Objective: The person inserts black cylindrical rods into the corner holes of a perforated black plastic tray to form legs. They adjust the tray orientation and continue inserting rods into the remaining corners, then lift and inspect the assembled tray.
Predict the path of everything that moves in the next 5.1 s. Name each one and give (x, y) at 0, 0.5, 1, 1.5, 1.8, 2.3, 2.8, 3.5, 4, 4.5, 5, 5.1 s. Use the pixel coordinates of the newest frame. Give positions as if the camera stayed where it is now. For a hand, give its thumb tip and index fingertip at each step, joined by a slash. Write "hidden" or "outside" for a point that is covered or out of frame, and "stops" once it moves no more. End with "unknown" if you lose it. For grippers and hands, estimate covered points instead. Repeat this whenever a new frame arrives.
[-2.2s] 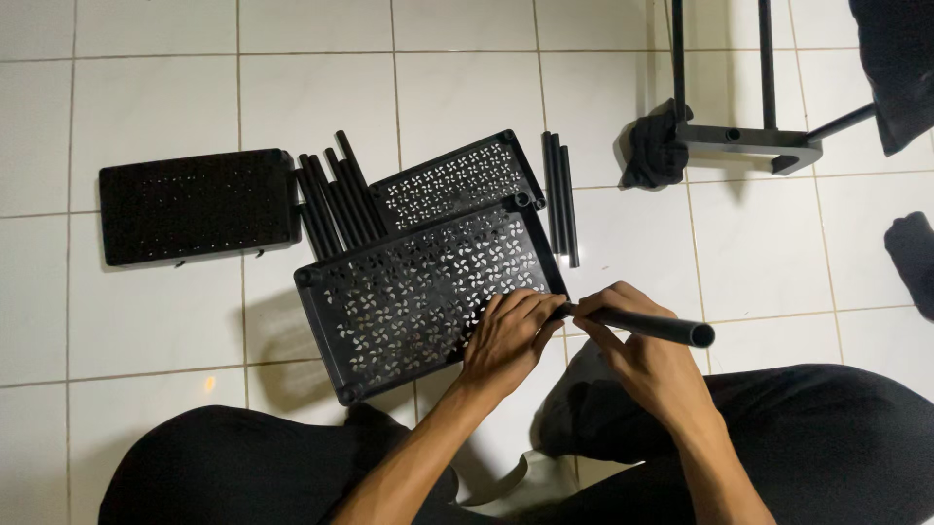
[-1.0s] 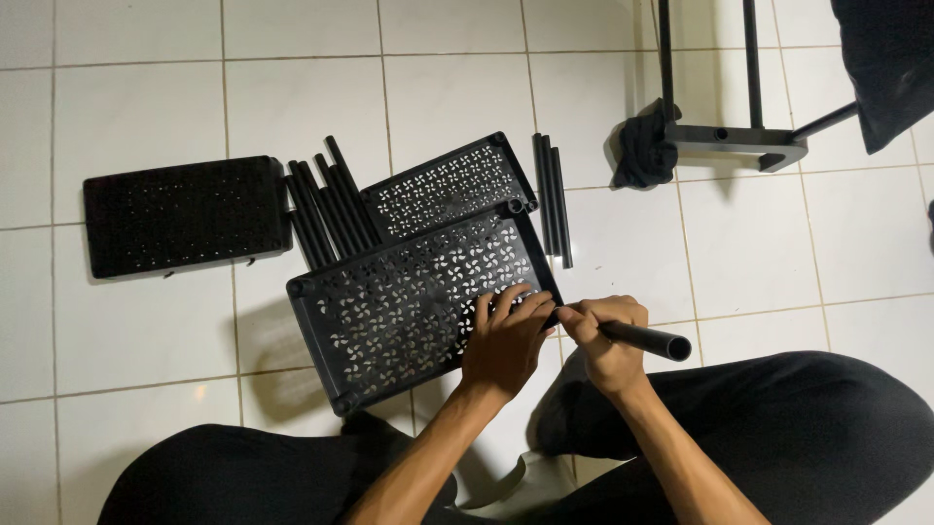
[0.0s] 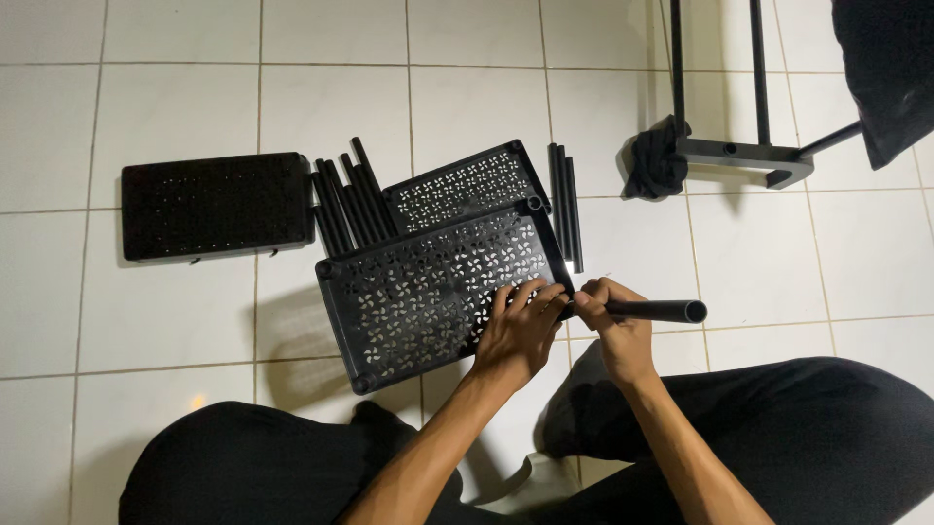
left hand: (557, 323)/(563, 297) (559, 319)/(560, 300) (563, 317)/(561, 298) (529, 330)/(544, 311) (521, 330)/(543, 309) (556, 317)/(558, 289) (558, 317)/(556, 280) stops
right hand: (579, 295)/(602, 323) (577, 303)/(600, 326) (567, 297)/(594, 321) (607, 306)/(604, 300) (593, 302)/(591, 296) (609, 290)/(598, 285) (590, 280)/(606, 316) (583, 274)/(589, 315) (598, 277)/(609, 322) (584, 275)/(590, 317) (599, 280)/(609, 320) (599, 282)/(612, 323)

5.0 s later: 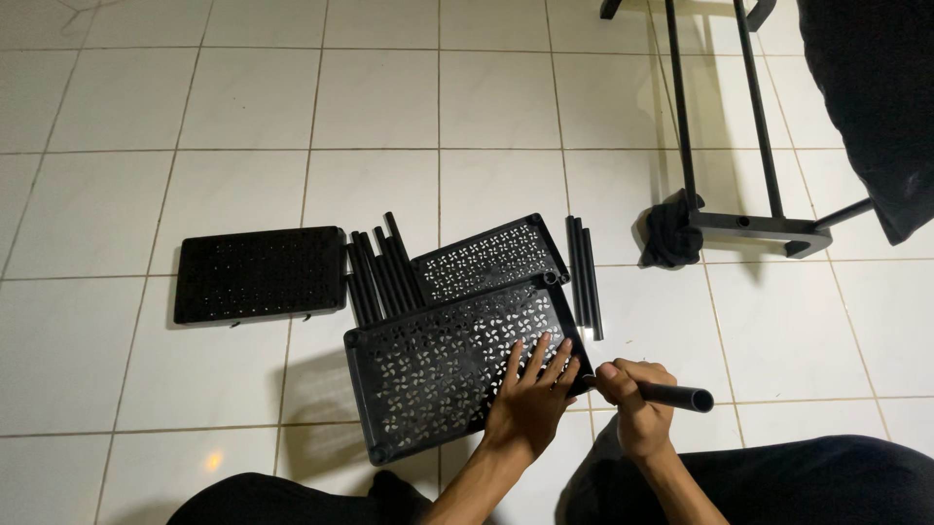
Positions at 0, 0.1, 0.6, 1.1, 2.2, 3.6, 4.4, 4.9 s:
black perforated plastic tray: (467, 367) (466, 368) (466, 366) (468, 365) (465, 366) (463, 368) (449, 369) (448, 370)
black cylindrical rod: (648, 391) (647, 391) (651, 396) (653, 397) (644, 386) (616, 419) stops
black cylindrical rod: (593, 283) (593, 283) (593, 283) (593, 283) (593, 283) (594, 284) (620, 234) (639, 273)
left hand: (575, 395)/(575, 357) (577, 396)/(575, 357) (576, 400)/(576, 359) (577, 398)/(576, 358) (575, 395)/(576, 358) (574, 415)/(543, 336) (488, 434)/(544, 388) (524, 369)/(507, 334)
right hand: (612, 366)/(625, 407) (613, 368)/(628, 410) (614, 368)/(625, 410) (626, 371)/(645, 414) (593, 362)/(594, 388) (596, 327)/(604, 332) (716, 211)/(703, 214) (727, 244)/(719, 234)

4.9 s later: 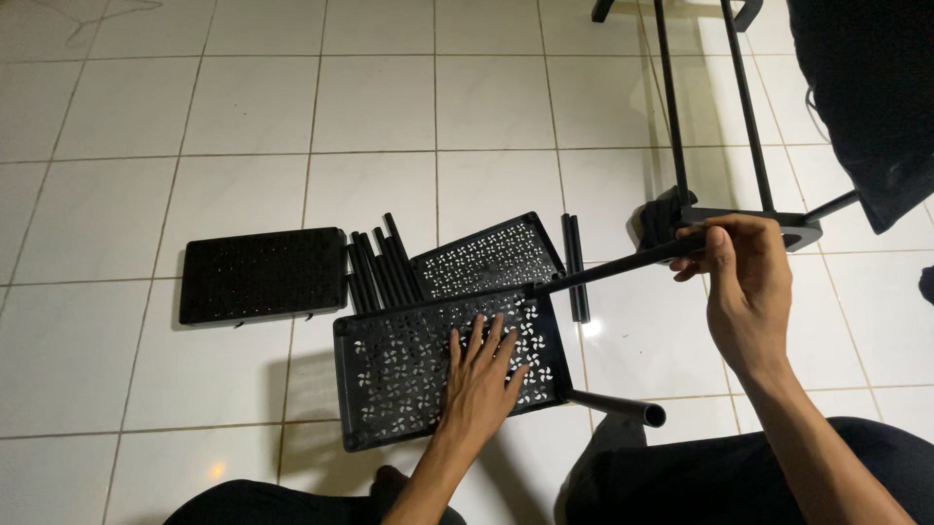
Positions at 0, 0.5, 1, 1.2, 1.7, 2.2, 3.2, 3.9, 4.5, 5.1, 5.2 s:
black perforated plastic tray: (451, 367) (452, 362) (466, 363) (471, 366) (437, 376) (423, 393) (428, 394) (443, 376) (441, 368) (457, 372) (453, 372)
black cylindrical rod: (630, 262) (618, 258) (596, 251) (582, 266) (544, 274) (500, 261) (571, 281) (593, 282) (561, 252) (571, 251) (561, 260)
left hand: (526, 366)/(509, 332) (524, 362)/(512, 319) (466, 352)/(442, 326) (367, 376)/(331, 357) (325, 425)/(337, 438) (358, 430)/(321, 412) (465, 347)/(460, 297) (461, 307)/(472, 288) (522, 381)/(482, 332) (504, 342)/(493, 319) (508, 311)/(499, 278)
right hand: (715, 235)/(708, 226) (689, 236)/(689, 228) (623, 218)/(617, 214) (602, 218)/(596, 215) (550, 227)/(555, 231) (506, 231)/(514, 229) (595, 277)/(593, 272) (610, 277)/(610, 270) (558, 255)/(553, 250) (553, 271)/(545, 268) (541, 281)/(532, 274)

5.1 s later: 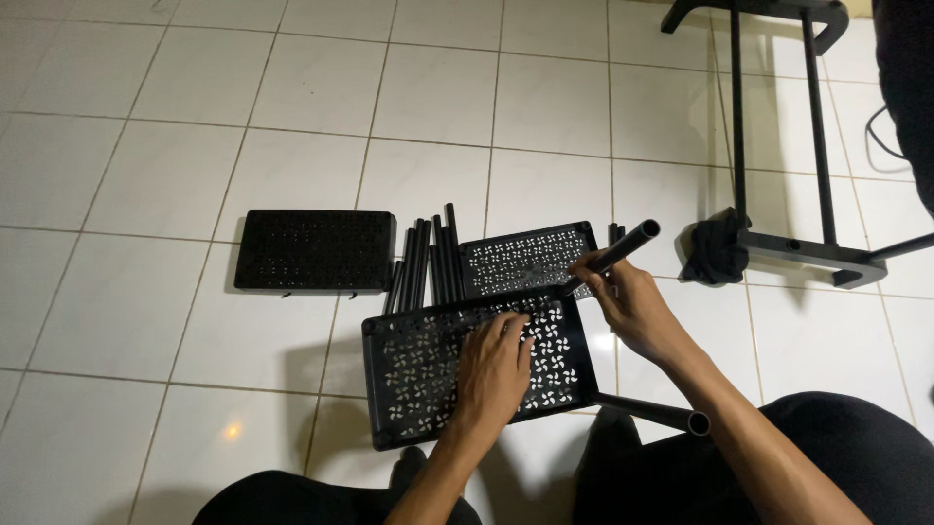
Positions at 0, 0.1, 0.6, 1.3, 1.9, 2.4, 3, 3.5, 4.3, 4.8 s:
black perforated plastic tray: (479, 366) (475, 366) (460, 376) (456, 367) (454, 371) (452, 372) (457, 373) (458, 372) (455, 382) (453, 382)
black cylindrical rod: (610, 257) (599, 264) (568, 267) (564, 266) (566, 258) (571, 263) (570, 264) (569, 260) (560, 270) (555, 262)
left hand: (530, 341)/(520, 317) (537, 311)/(532, 276) (563, 295)/(560, 279) (583, 256)/(567, 293) (587, 267)/(562, 293) (589, 249)/(576, 292) (587, 258)/(573, 294) (581, 257)/(570, 298) (575, 275)/(558, 307) (571, 267)/(558, 304)
right hand: (588, 275)/(580, 271) (576, 284)/(566, 275) (570, 333)/(563, 322) (551, 338)/(541, 331) (550, 340)/(541, 331) (552, 344)/(546, 321) (551, 343)/(547, 319) (550, 344)/(543, 323) stops

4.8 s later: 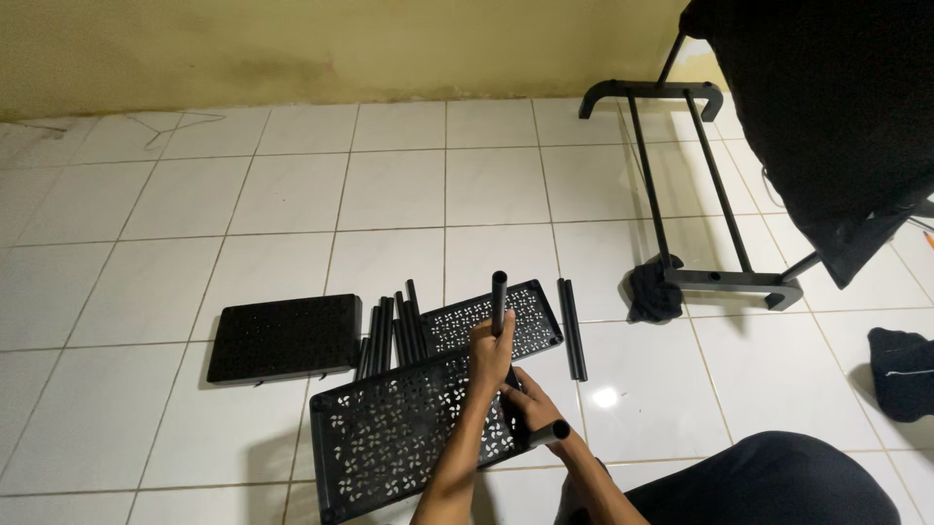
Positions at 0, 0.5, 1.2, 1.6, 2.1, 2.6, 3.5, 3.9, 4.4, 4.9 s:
right hand: (506, 389)/(497, 374) (506, 396)/(495, 383) (504, 394)/(495, 378) (509, 402)/(495, 383) stops

